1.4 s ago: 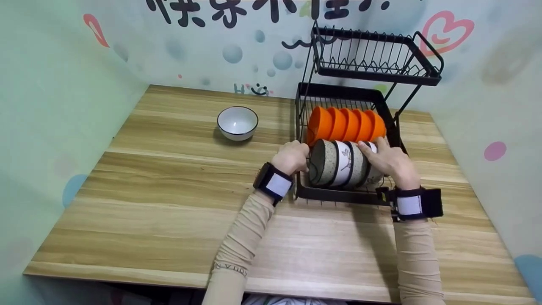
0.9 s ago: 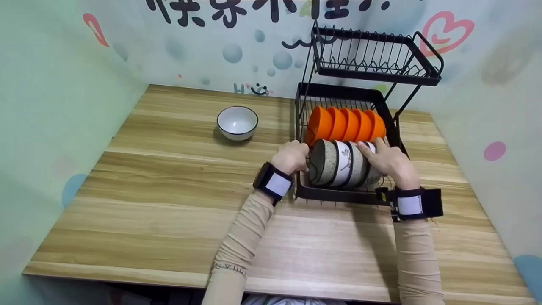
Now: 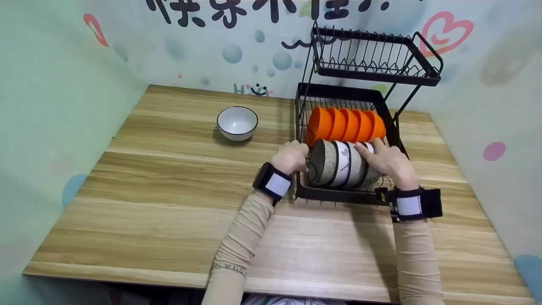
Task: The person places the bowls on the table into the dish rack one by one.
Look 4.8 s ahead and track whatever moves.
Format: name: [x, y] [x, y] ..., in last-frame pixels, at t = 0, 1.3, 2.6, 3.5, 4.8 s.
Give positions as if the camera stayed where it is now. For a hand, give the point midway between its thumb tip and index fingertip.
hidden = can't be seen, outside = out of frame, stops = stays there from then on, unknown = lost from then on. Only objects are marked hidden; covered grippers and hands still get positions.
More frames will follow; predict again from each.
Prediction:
white bowl with dark rim: [237, 124] [237, 124] [237, 124] [237, 122] [245, 109]
left hand: [304, 159] [304, 159] [265, 116] [244, 131] [246, 117]

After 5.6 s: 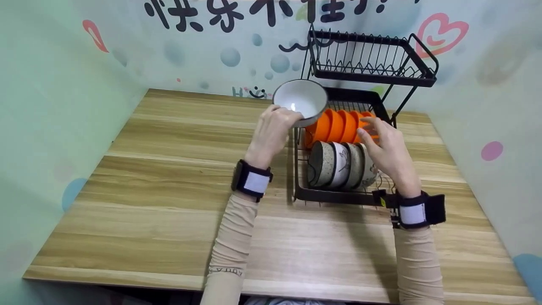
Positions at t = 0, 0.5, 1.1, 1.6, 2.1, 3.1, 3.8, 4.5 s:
white bowl with dark rim: [300, 103] [329, 110] [352, 117] [359, 123] [361, 128] [374, 130] [376, 130] [401, 132]
left hand: [293, 116] [318, 126] [335, 135] [342, 140] [346, 145] [331, 129] [298, 151] [298, 150]
right hand: [358, 119] [364, 111] [372, 109] [375, 107] [376, 108] [397, 109] [400, 108] [422, 112]

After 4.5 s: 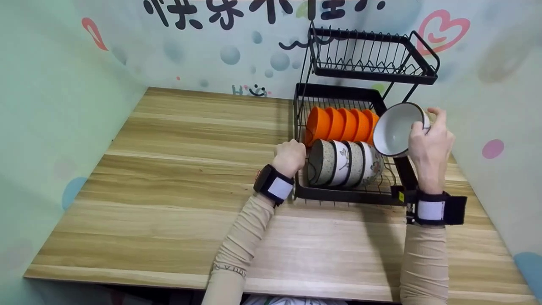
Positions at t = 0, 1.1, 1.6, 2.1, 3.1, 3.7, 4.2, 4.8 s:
white bowl with dark rim: [401, 130] [394, 151] [390, 160] [388, 165] stops
right hand: [423, 110] [404, 126] [390, 132] [382, 136] [378, 137] stops

